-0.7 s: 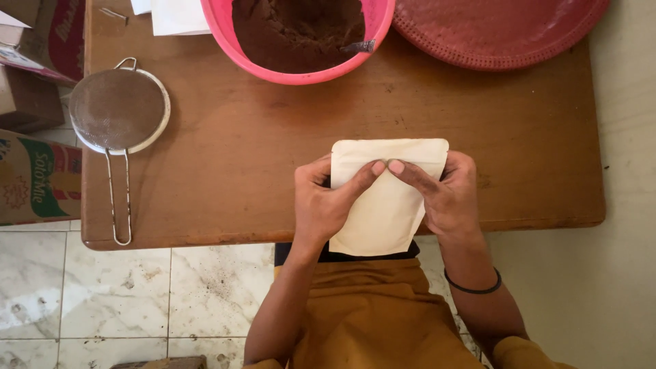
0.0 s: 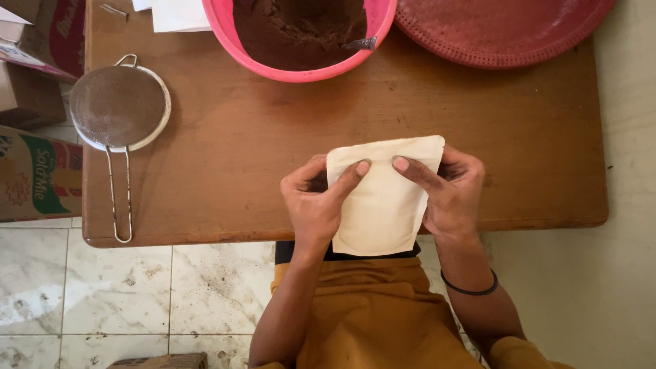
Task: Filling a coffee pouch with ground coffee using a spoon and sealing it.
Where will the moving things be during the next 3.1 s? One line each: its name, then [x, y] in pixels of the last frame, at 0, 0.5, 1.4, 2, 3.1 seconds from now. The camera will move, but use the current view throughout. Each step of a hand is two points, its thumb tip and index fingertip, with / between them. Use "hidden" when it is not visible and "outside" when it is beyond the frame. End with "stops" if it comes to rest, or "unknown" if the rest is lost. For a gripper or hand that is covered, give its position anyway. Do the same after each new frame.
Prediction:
white coffee pouch with window: [380, 197] [381, 193] [434, 157] outside outside
left hand: [372, 166]/[357, 166] [349, 160]/[346, 164] [462, 73]/[496, 70] outside outside
right hand: [395, 164]/[409, 157] [421, 162]/[439, 163] [453, 212]/[448, 179] [599, 47]/[608, 46] outside

